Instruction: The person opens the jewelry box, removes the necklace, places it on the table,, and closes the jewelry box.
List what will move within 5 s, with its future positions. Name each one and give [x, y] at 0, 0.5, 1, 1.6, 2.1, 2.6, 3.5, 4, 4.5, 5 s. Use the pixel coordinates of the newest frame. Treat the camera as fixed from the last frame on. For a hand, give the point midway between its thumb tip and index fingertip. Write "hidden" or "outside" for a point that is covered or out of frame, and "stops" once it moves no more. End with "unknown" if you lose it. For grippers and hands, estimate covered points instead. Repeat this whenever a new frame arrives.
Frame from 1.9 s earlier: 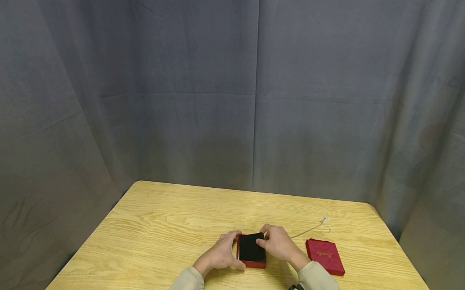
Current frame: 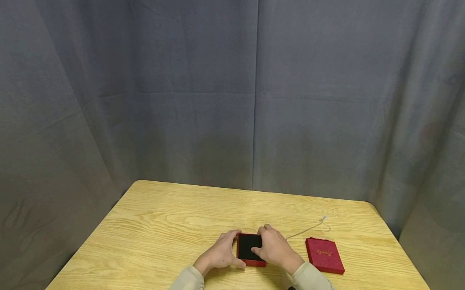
right hand: [254, 238] [254, 239] [252, 242] [251, 245] [251, 245] [251, 245] [269, 232] [280, 230] [288, 232] [298, 235]

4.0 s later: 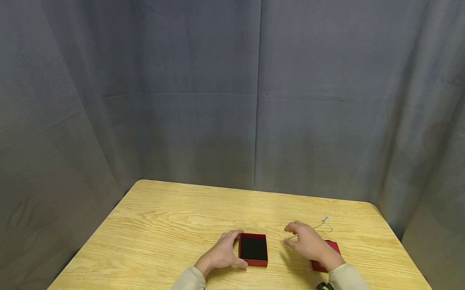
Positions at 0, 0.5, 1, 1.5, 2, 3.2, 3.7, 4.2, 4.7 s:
right hand: [282, 230] [290, 232] [299, 235] [309, 240] [314, 243] [324, 251] [324, 252] [324, 252] [318, 250]

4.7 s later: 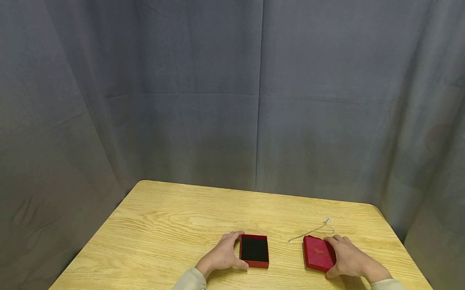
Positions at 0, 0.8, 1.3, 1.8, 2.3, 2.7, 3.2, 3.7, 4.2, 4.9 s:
red jewelry box lid with gold lettering: [321, 253] [309, 249] [302, 247] [292, 242] [282, 241] [275, 240] [270, 242] [266, 243] [261, 244] [256, 244]
right hand: [319, 251] [308, 248] [302, 245] [293, 240] [284, 238] [278, 238] [273, 239] [270, 239] [265, 241] [260, 241]

